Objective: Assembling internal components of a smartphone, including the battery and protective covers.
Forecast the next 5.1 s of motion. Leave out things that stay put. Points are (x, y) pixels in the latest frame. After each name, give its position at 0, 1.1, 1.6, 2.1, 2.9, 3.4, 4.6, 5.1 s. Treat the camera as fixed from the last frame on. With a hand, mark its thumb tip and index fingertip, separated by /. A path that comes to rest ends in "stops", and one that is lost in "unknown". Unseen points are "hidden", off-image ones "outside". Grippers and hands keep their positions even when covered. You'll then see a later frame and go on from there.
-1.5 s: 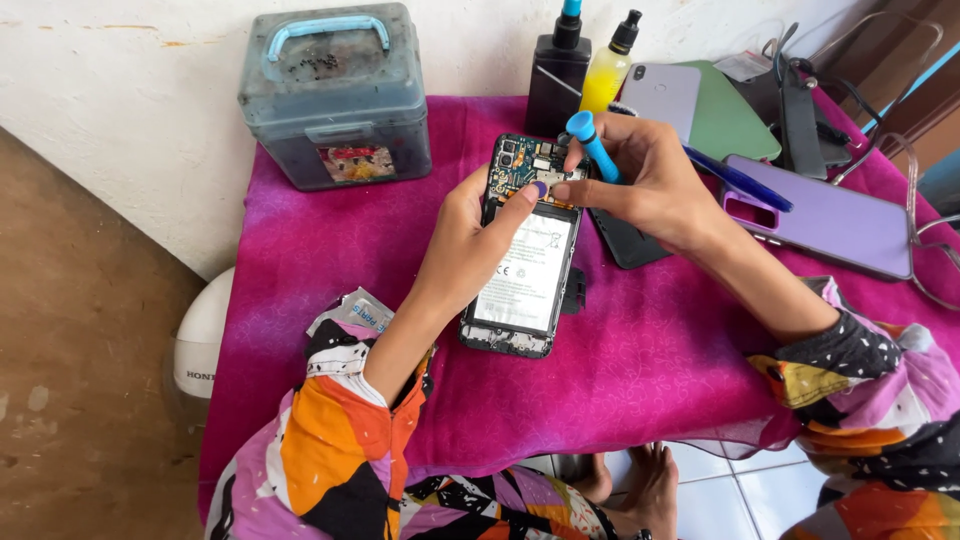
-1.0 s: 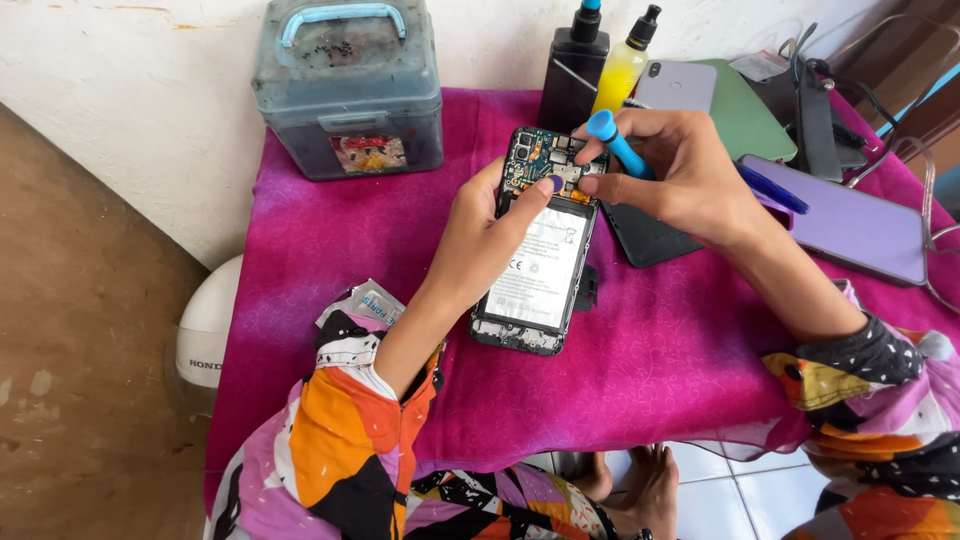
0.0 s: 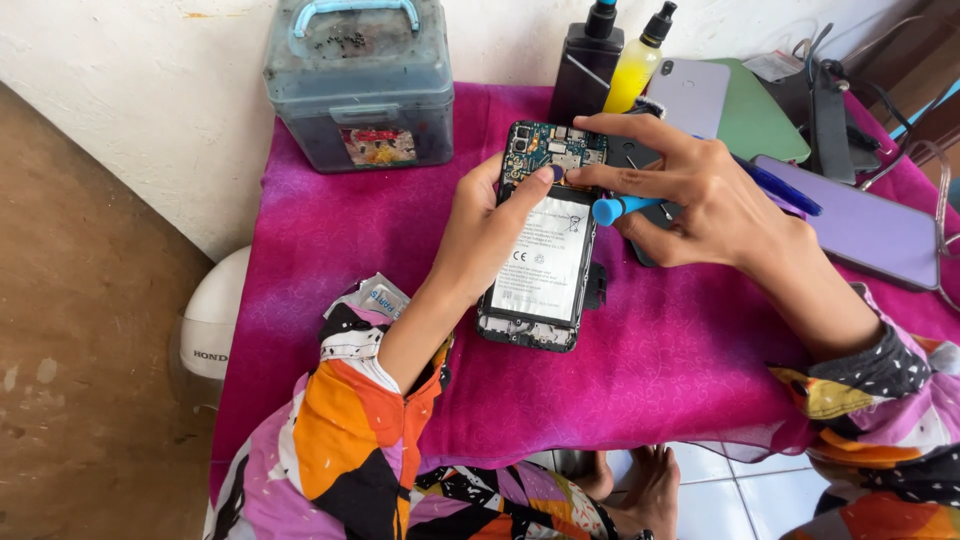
opened smartphone with white battery: (542, 240) (542, 241) (542, 240) (497, 205) (536, 240) stops
blue precision screwdriver: (630, 204) (619, 210) (614, 211) (590, 248) (638, 128) (596, 167) (599, 177) (607, 170)
small black motherboard cover: (595, 287) (595, 287) (595, 287) (576, 282) (567, 132) (543, 152) stops
left hand: (549, 171)/(559, 164) (551, 174)/(558, 169) (551, 177)/(557, 173) (497, 143)/(504, 148) (548, 176)/(547, 183) (545, 180)/(546, 180) (539, 187)/(545, 187) (518, 152)/(541, 178)
right hand: (630, 205)/(569, 179) (611, 208)/(561, 177) (612, 209)/(559, 175) (579, 324)/(577, 252) (571, 167)/(591, 122) (564, 190)/(553, 140) (567, 197)/(552, 162) (577, 190)/(557, 154)

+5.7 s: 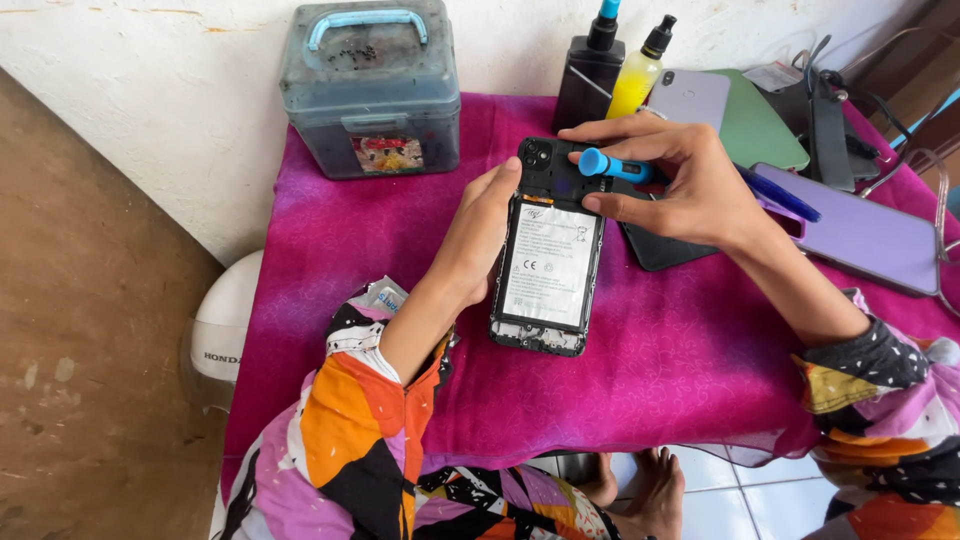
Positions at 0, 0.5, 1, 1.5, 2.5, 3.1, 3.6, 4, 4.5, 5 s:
opened smartphone with white battery: (549, 247) (557, 247) (559, 247) (577, 259) (596, 301) (564, 282) (550, 261) (552, 263) stops
blue precision screwdriver: (622, 168) (623, 163) (642, 142) (662, 133) (648, 155) (723, 98) (684, 115) (690, 124) (670, 141) (667, 143)
small black motherboard cover: (559, 171) (565, 172) (573, 172) (591, 177) (627, 231) (587, 208) (555, 187) (559, 190) (563, 193) (565, 195)
left hand: (519, 160)/(546, 186) (532, 158)/(553, 183) (542, 161)/(544, 194) (574, 181)/(578, 219) (613, 235)/(602, 274) (580, 213)/(565, 248) (550, 190)/(548, 227) (553, 191)/(552, 229) (557, 196)/(547, 234) (560, 197)/(554, 234)
right hand: (586, 203)/(572, 162) (590, 202)/(572, 157) (604, 180)/(593, 147) (623, 174)/(598, 144) (591, 197)/(606, 203) (743, 46)/(688, 95) (692, 74)/(674, 113) (688, 78)/(673, 127) (664, 104)/(654, 144) (658, 105)/(652, 145)

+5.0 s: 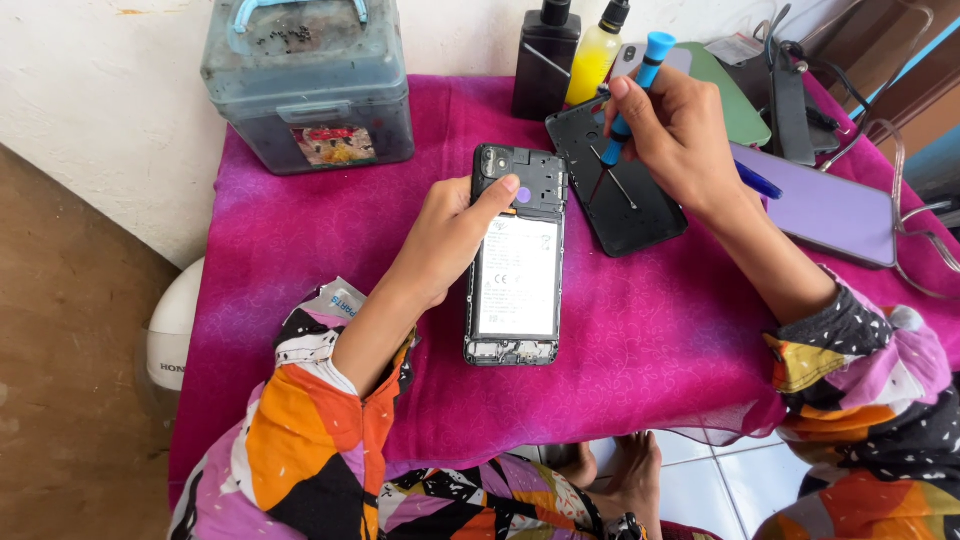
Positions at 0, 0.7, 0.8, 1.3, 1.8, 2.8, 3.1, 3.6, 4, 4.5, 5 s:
opened smartphone with white battery: (516, 255) (516, 257) (521, 260) (525, 269) (524, 274) (528, 272) (533, 269) (523, 258) (518, 257) stops
blue precision screwdriver: (626, 118) (689, 77) (687, 77) (676, 85) (670, 86) (697, 81) (692, 82) (730, 64) (776, 75) (777, 77) (777, 89)
small black motherboard cover: (522, 179) (525, 181) (531, 184) (544, 186) (547, 194) (552, 195) (554, 193) (539, 175) (534, 171) stops
left hand: (517, 181)/(514, 220) (519, 185)/(512, 223) (524, 188)/(526, 220) (527, 185)/(570, 199) (522, 191)/(543, 222) (532, 192)/(540, 225) (538, 191)/(538, 227) (523, 174)/(531, 214) (516, 169)/(524, 208) stops
right hand: (613, 79)/(611, 122) (722, 6)/(685, 63) (718, 7)/(681, 65) (708, 19)/(665, 72) (700, 18)/(656, 73) (732, 1)/(704, 44) (722, 7)/(696, 50) (767, 14)/(727, 42) (767, 48)/(751, 67) (783, 48)/(763, 66) (782, 60)/(762, 73)

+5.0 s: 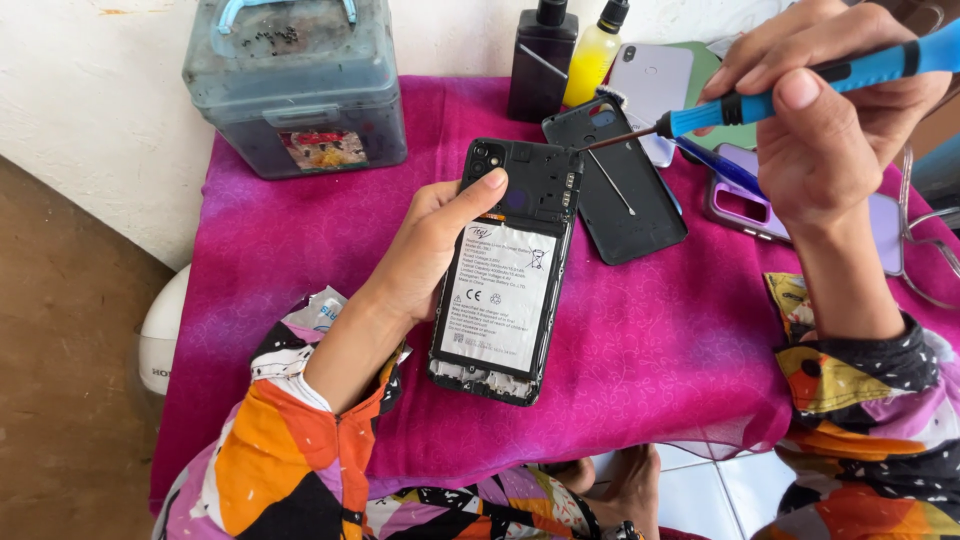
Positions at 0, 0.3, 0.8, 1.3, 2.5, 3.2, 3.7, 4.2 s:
blue precision screwdriver: (780, 100) (782, 103) (783, 103) (740, 50) (696, 75) (692, 82) (727, 102) (732, 111)
left hand: (502, 177)/(514, 217) (502, 177)/(516, 216) (499, 175)/(518, 213) (503, 177)/(516, 214) (513, 192)/(522, 232) (523, 195)/(524, 239) (521, 194)/(524, 237) (517, 191)/(518, 234)
right hand: (785, 71)/(764, 83) (788, 74)/(770, 88) (782, 75)/(761, 93) outside/(774, 30) (643, 180)/(678, 67) (595, 178)/(686, 73) (592, 176)/(685, 115) (593, 174)/(683, 119)

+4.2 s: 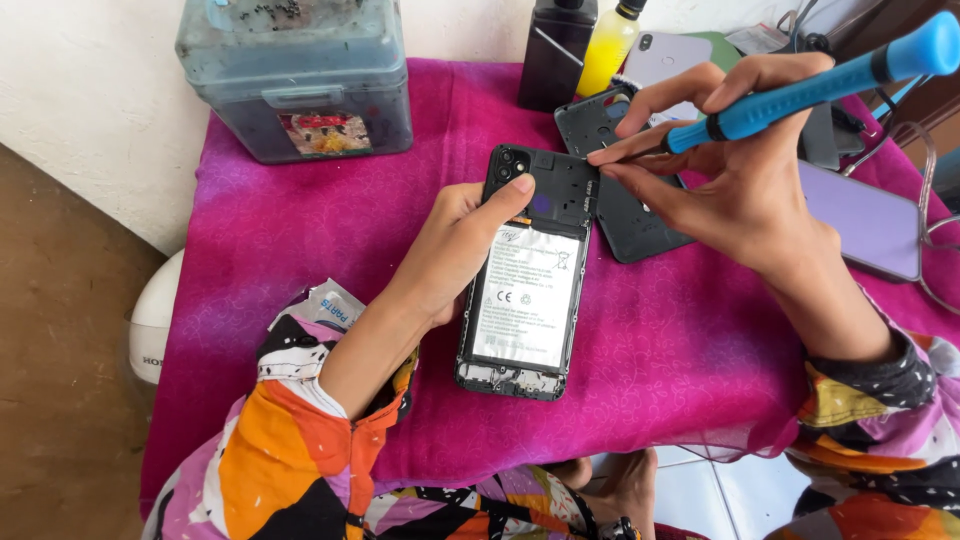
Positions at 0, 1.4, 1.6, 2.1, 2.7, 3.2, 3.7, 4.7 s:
blue precision screwdriver: (773, 105) (757, 62) (787, 78) (771, 106) (765, 110) (756, 112) (717, 86) (719, 88)
right hand: (615, 168)/(720, 112) (733, 58)/(732, 53) (736, 90)/(752, 70) (681, 131)/(710, 113) (670, 136)/(699, 119) (658, 138)/(688, 119) (714, 104)/(645, 80) (749, 79)/(682, 20)

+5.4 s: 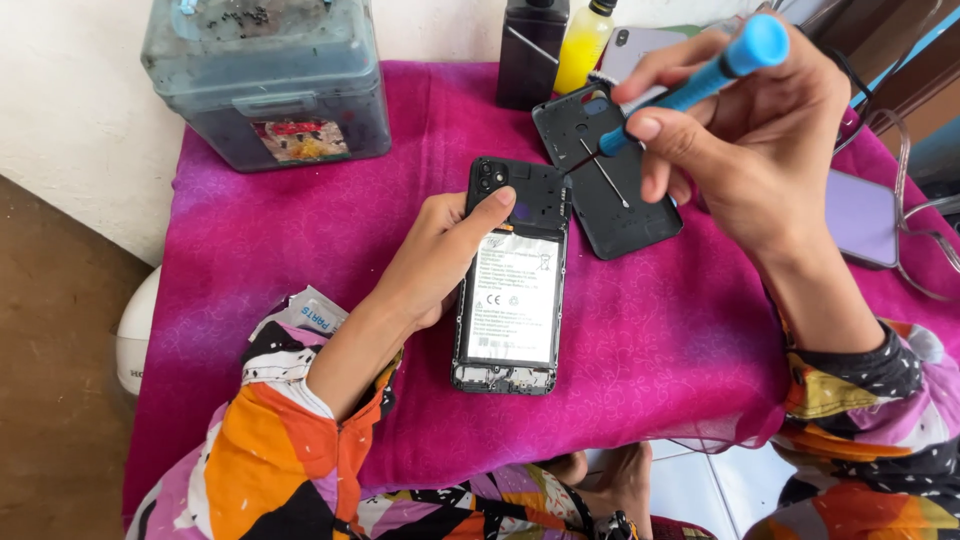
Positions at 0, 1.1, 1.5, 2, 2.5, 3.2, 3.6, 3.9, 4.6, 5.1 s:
blue precision screwdriver: (678, 99) (679, 101) (677, 100) (671, 107) (673, 103) (676, 80) (653, 88) (656, 102) (657, 85) (655, 102)
right hand: (629, 113)/(690, 95) (701, 100)/(736, 21) (686, 77)/(770, 72) (656, 99)/(740, 88) (662, 96)/(685, 86) (698, 72)/(700, 4) (667, 77)/(663, 63) (638, 93)/(676, 81) (677, 80)/(658, 13) (640, 104)/(674, 76)

